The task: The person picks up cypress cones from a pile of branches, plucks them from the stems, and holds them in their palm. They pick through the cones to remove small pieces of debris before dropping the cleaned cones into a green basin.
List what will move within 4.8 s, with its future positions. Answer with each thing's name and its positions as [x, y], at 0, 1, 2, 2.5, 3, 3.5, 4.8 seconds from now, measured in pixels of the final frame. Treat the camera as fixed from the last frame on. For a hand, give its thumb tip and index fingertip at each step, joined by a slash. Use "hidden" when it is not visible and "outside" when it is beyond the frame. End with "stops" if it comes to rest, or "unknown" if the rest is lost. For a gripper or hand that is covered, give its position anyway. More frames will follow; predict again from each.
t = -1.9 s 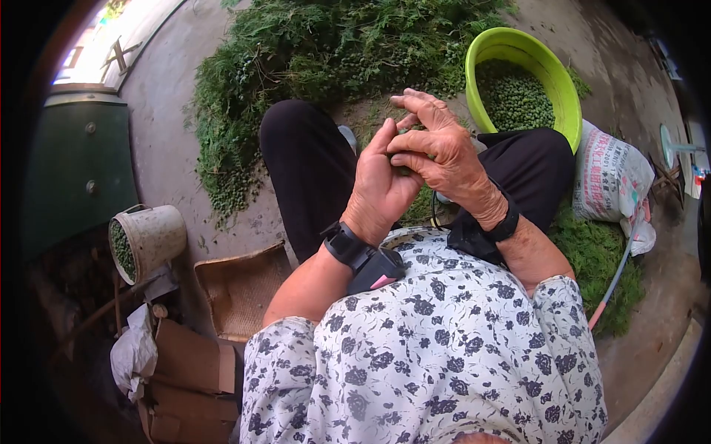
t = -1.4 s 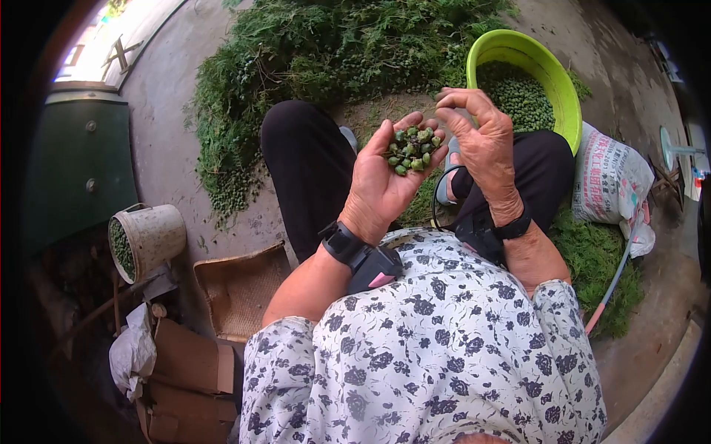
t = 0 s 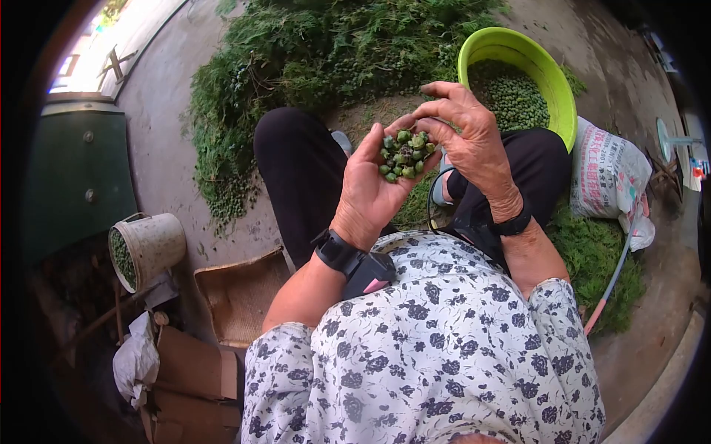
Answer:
handful of green cypress cones: [404, 154] [409, 162] [387, 145] [381, 142] [380, 137] [375, 131] [384, 126]
left hand: [374, 125]/[405, 119] [389, 130]/[416, 129] [364, 122]/[383, 111] [356, 118]/[383, 105] [348, 117]/[378, 99] [343, 113]/[373, 93] [350, 104]/[380, 80]
right hand: [424, 126]/[421, 115] [433, 118]/[433, 116] [431, 128]/[426, 113] [403, 146]/[396, 131] [409, 152]/[407, 135] [444, 131]/[443, 121] [412, 142]/[407, 113]

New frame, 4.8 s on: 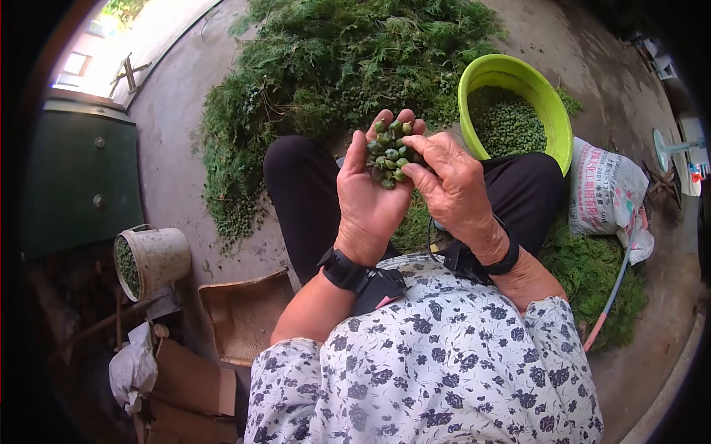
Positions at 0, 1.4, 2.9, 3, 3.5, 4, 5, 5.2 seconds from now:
handful of green cypress cones: [388, 153] [391, 128] [412, 156] [414, 155] [411, 160] [413, 157] [413, 167] [410, 167]
left hand: [358, 132]/[385, 111] [334, 99]/[386, 74] [348, 116]/[361, 94] [364, 128]/[367, 112] [379, 154]/[380, 139] [355, 138]/[365, 131] [385, 154]/[380, 131] [380, 152]/[377, 136]
right hand: [412, 167]/[408, 142] [450, 88]/[405, 81] [420, 131]/[393, 120] [412, 142]/[394, 121] [395, 173]/[392, 125] [415, 140]/[391, 125] [408, 183]/[399, 128] [404, 174]/[392, 130]

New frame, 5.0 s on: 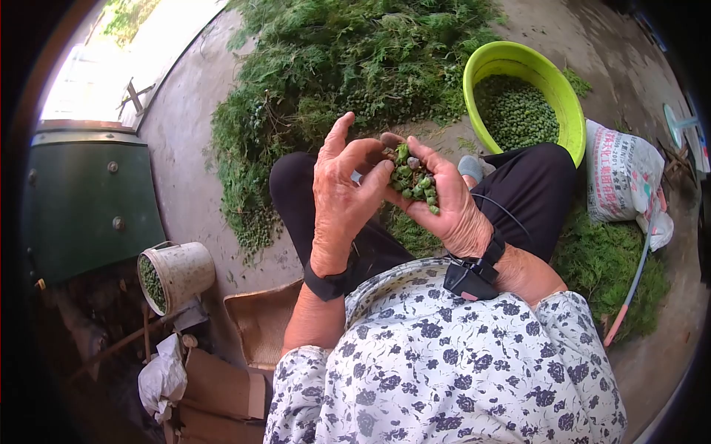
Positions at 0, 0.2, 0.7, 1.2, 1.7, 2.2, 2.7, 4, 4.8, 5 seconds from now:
handful of green cypress cones: [413, 179] [410, 180] [406, 183] [404, 190] [400, 194] [404, 194] [412, 182] stops
left hand: [385, 166]/[379, 143] [380, 165]/[376, 148] [370, 154]/[380, 148] [377, 172]/[377, 159] [363, 163]/[363, 158] [330, 156]/[325, 144] [392, 192]/[394, 183] [391, 189]/[390, 184] [396, 186]/[393, 177] [388, 182]/[386, 175]
right hand: [410, 195]/[395, 140] [404, 188]/[388, 142] [410, 143]/[381, 150] [406, 167]/[384, 163] [397, 157]/[377, 169] [398, 157]/[380, 170] [402, 168]/[382, 150] [419, 148]/[388, 154] [415, 155]/[383, 154] [417, 149]/[382, 151]

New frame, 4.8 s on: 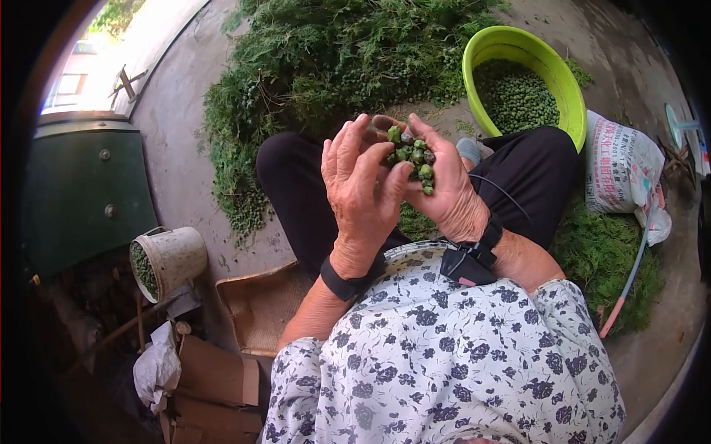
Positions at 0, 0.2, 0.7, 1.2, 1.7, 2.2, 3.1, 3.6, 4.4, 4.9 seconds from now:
handful of green cypress cones: [413, 155] [412, 157] [412, 158] [413, 165] [413, 151] [422, 134] [433, 127] [432, 117] [390, 135] [394, 148]
left hand: [393, 161]/[389, 151] [383, 156]/[382, 150] [395, 161]/[390, 149] [393, 155]/[395, 145] [340, 141]/[341, 132] [349, 128]/[362, 116] [383, 155]/[379, 156] [353, 107]/[380, 92] [362, 110]/[382, 97] [371, 117]/[390, 105]
right hand: [413, 128]/[379, 127] [416, 122]/[378, 124] [424, 114]/[378, 121] [416, 117]/[376, 128] [429, 108]/[387, 113] [446, 98]/[404, 94] [458, 91]/[416, 86] [466, 76]/[417, 74] [466, 74]/[413, 71] [458, 81]/[408, 80]

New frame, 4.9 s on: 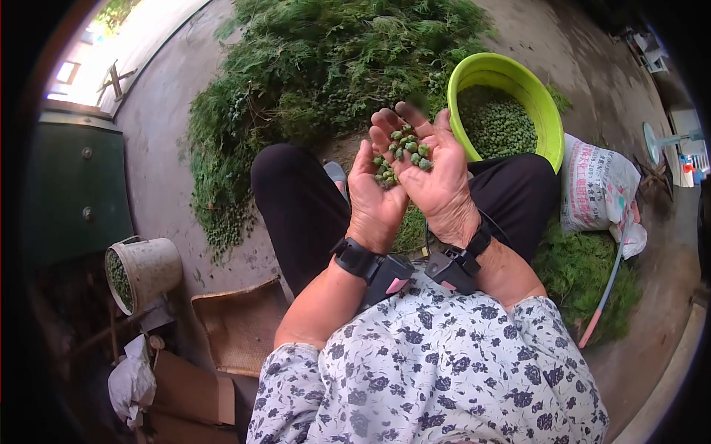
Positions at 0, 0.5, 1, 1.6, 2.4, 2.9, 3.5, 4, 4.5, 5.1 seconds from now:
small portion of green cypress cones: [411, 148] [492, 125] hidden hidden hidden hidden hidden hidden hidden hidden
left hand: [364, 140]/[383, 130] [362, 156]/[381, 149] [371, 149]/[391, 141] [352, 143]/[381, 125] [353, 143]/[386, 123] [355, 142]/[390, 121] [357, 144]/[394, 124] stops
right hand: [451, 110]/[404, 107] [525, 116]/[496, 104] [559, 126]/[521, 111] [445, 134]/[429, 132] [432, 147]/[433, 135] [430, 154]/[432, 142] [417, 160]/[418, 144] [399, 181]/[395, 167] [400, 180]/[401, 163] [412, 166]/[412, 157]

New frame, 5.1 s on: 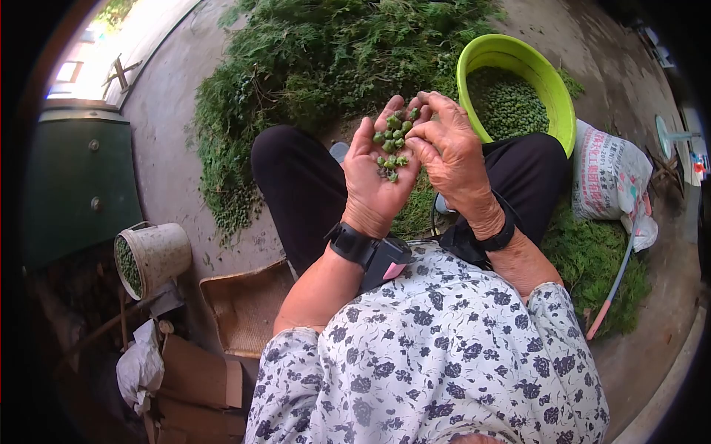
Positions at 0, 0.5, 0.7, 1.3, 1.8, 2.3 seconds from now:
handful of green cypress cones: [393, 139] [391, 139] [395, 142] [395, 147] [389, 141] [374, 140]
left hand: [365, 118]/[399, 98] [362, 117]/[398, 98] [373, 128]/[394, 112] [365, 118]/[409, 104] [357, 116]/[396, 98] [346, 116]/[371, 103]
right hand: [417, 139]/[417, 130] [419, 145]/[409, 135] [410, 151]/[391, 148] [409, 144]/[405, 139] [441, 135]/[443, 126] [435, 115]/[420, 116]

